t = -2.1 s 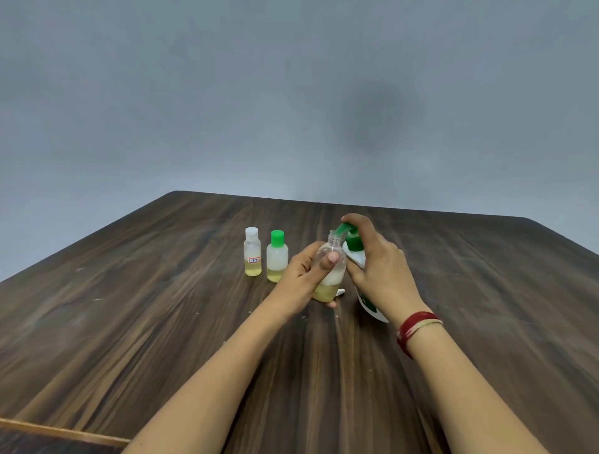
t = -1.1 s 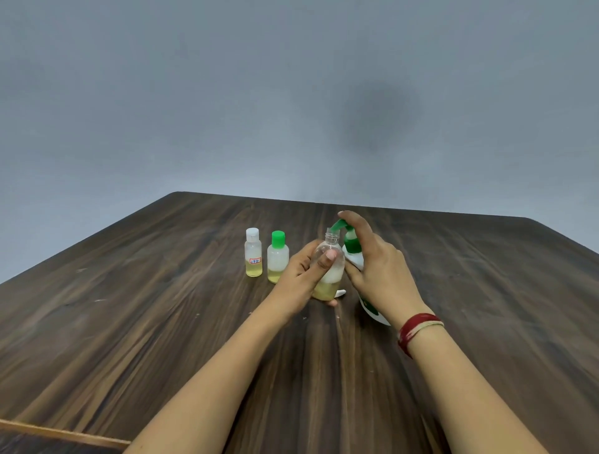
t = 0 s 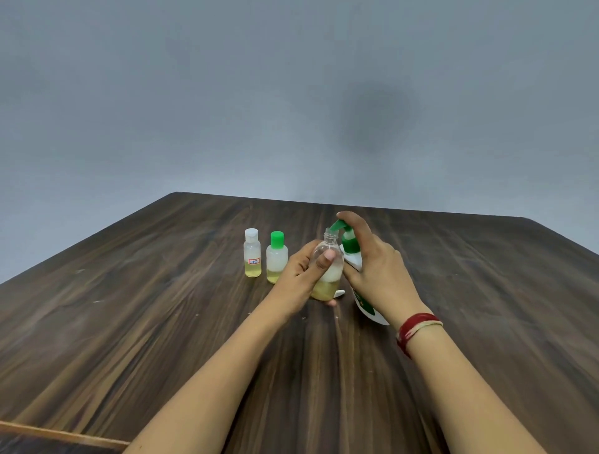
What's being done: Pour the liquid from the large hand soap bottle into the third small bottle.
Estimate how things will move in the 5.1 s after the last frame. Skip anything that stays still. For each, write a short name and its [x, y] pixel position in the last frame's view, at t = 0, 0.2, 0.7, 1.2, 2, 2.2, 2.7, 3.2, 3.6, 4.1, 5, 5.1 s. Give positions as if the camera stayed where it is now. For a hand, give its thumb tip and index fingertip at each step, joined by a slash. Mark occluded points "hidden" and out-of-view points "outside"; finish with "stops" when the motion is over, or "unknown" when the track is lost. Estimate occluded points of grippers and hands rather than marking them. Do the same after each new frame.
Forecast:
left hand: [339, 249]/[341, 249] [339, 249]/[341, 249] [340, 249]/[342, 251] [340, 250]/[341, 251] [329, 243]/[333, 246] [335, 240]/[338, 242] [342, 240]/[343, 239] [345, 245]/[348, 243] stops
right hand: [329, 255]/[338, 214] [330, 254]/[341, 212] [329, 253]/[345, 209] [334, 251]/[353, 204] [337, 264]/[351, 206] [336, 263]/[358, 196] [333, 284]/[350, 196] [371, 216]/[357, 204] [368, 217]/[356, 212] [368, 219]/[357, 215] [364, 222]/[355, 217] [364, 222]/[356, 216]

